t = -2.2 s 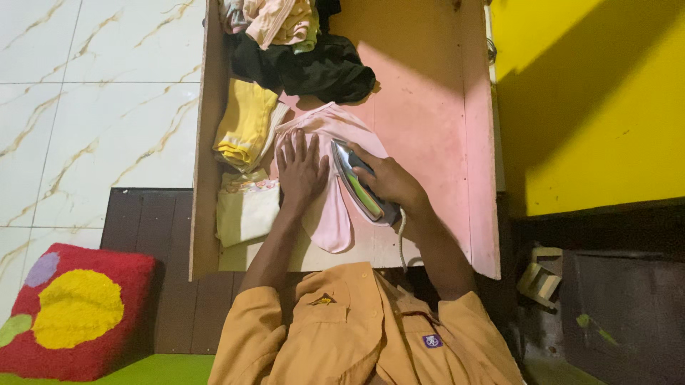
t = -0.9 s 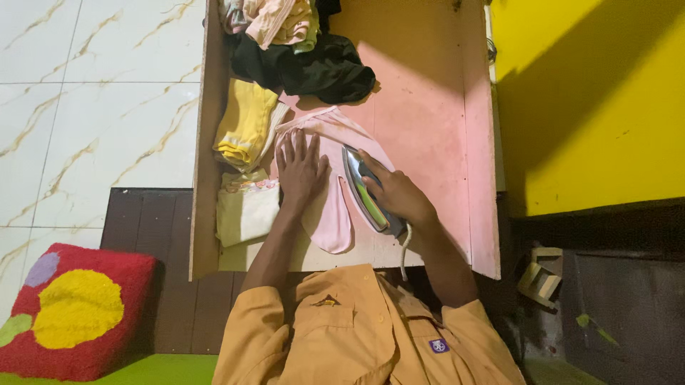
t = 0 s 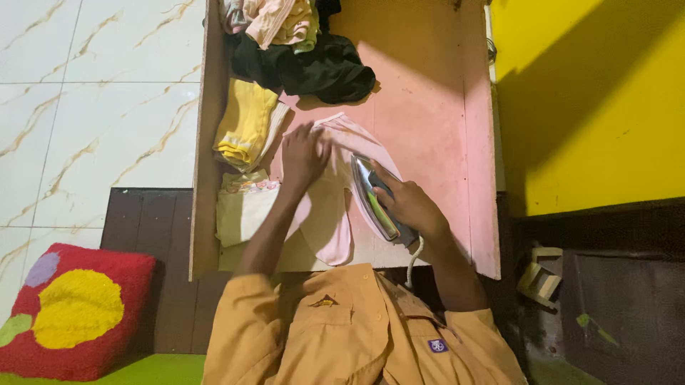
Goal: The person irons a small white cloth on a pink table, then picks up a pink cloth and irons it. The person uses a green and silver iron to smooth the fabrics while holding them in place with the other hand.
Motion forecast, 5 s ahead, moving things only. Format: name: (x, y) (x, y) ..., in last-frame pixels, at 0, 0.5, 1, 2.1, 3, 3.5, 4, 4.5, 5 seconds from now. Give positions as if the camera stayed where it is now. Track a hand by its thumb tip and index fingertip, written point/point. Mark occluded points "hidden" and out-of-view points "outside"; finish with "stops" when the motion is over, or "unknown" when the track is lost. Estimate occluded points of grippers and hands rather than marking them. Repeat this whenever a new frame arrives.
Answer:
green and silver iron: (382, 202) (386, 206) (388, 208) (367, 157) (381, 173) (355, 166) (350, 162) (356, 164) (357, 161)
left hand: (329, 141)/(322, 124) (349, 111)/(341, 106) (349, 117)/(344, 101) (356, 185)/(328, 132) (350, 177)/(327, 134) (335, 171)/(316, 138) stops
right hand: (375, 192)/(373, 159) (376, 198)/(371, 166) (381, 198)/(379, 164) (363, 137)/(358, 111) (379, 156)/(380, 128) (346, 151)/(341, 128) (343, 145)/(341, 119) (350, 146)/(352, 118) (352, 141)/(353, 110)

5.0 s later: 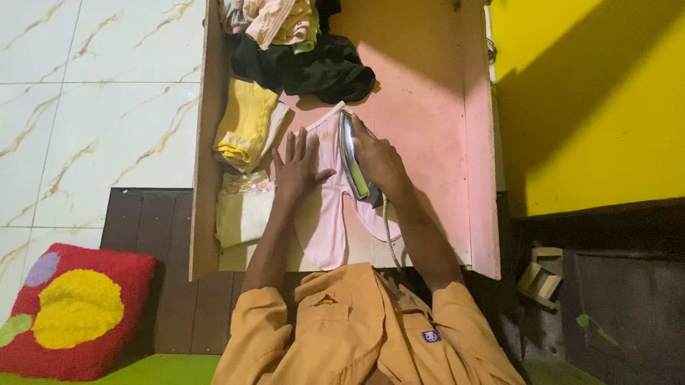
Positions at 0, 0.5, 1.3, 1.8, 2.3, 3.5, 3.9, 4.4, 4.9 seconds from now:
green and silver iron: (358, 159) (366, 167) (378, 171) (380, 172) (383, 174) (386, 176) (387, 179) (390, 187) (390, 188)
right hand: (352, 140)/(353, 108) (361, 150)/(363, 121) (375, 151)/(379, 124) (377, 153)/(382, 126) (381, 157)/(386, 130) (383, 160)/(387, 132) (385, 164)/(390, 135) (388, 173)/(395, 144) (389, 175)/(394, 145)

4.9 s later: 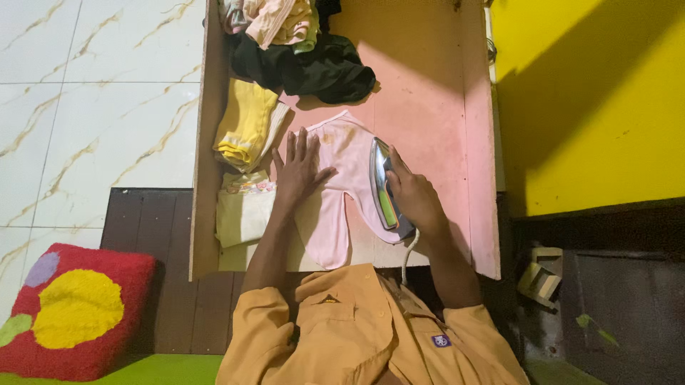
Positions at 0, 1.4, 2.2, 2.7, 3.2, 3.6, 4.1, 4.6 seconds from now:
green and silver iron: (390, 188) (351, 160) (357, 156) (370, 165) (376, 167) (381, 170) (394, 180) (397, 186)
right hand: (388, 175)/(394, 145) (344, 142)/(345, 114) (354, 137)/(357, 111) (367, 147)/(373, 119) (374, 149)/(380, 122) (378, 153)/(386, 125) (393, 165)/(400, 138) (396, 172)/(405, 145)

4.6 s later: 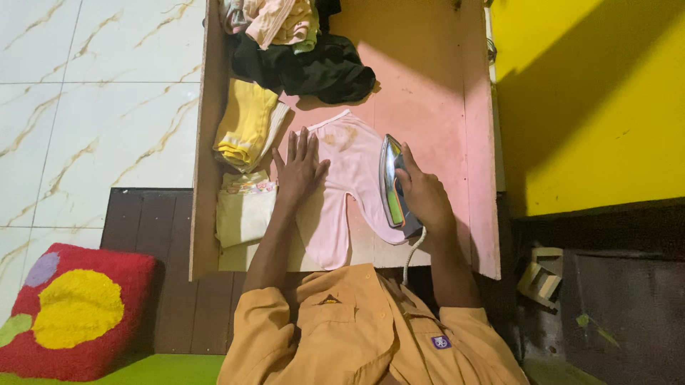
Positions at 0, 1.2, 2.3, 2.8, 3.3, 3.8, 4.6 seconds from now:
green and silver iron: (398, 186) (404, 197) (398, 169) (356, 168) (363, 175) (368, 176) (376, 177)
right hand: (398, 173)/(406, 145) (403, 187)/(416, 158) (385, 169)/(396, 131) (349, 159)/(349, 128) (355, 165)/(359, 132) (361, 165)/(365, 135) (367, 165)/(375, 133)

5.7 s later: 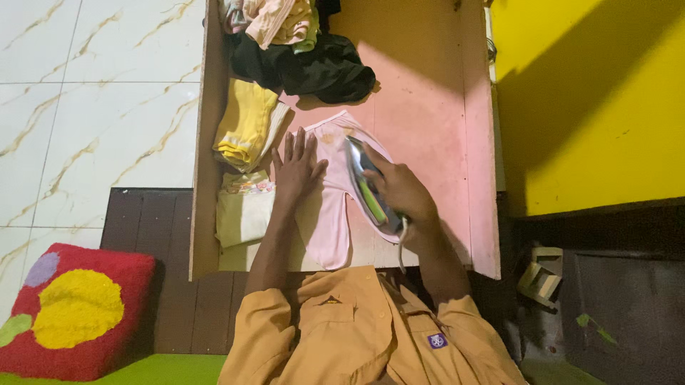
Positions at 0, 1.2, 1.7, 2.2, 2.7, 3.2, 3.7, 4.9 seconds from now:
green and silver iron: (371, 185) (368, 172) (380, 182) (385, 184) stops
left hand: (326, 162)/(311, 136) (338, 177)/(311, 135) (337, 174)/(312, 135) stops
right hand: (365, 174)/(364, 142) (366, 157)/(372, 126) (389, 172)/(385, 137) (385, 173)/(392, 142) stops

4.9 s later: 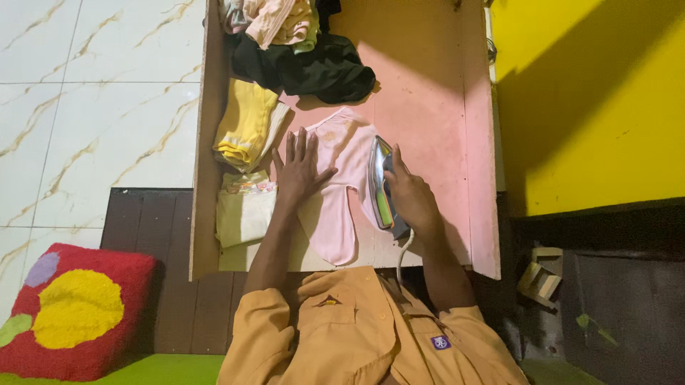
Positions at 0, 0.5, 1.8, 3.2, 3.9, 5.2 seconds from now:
green and silver iron: (386, 188) (393, 194) (370, 175) (383, 186) (362, 161) (365, 165)
right hand: (385, 174)/(396, 144) (390, 181)/(402, 151) (368, 155)/(370, 130) (381, 172)/(387, 143) (358, 145)/(361, 118) (360, 145)/(367, 116)

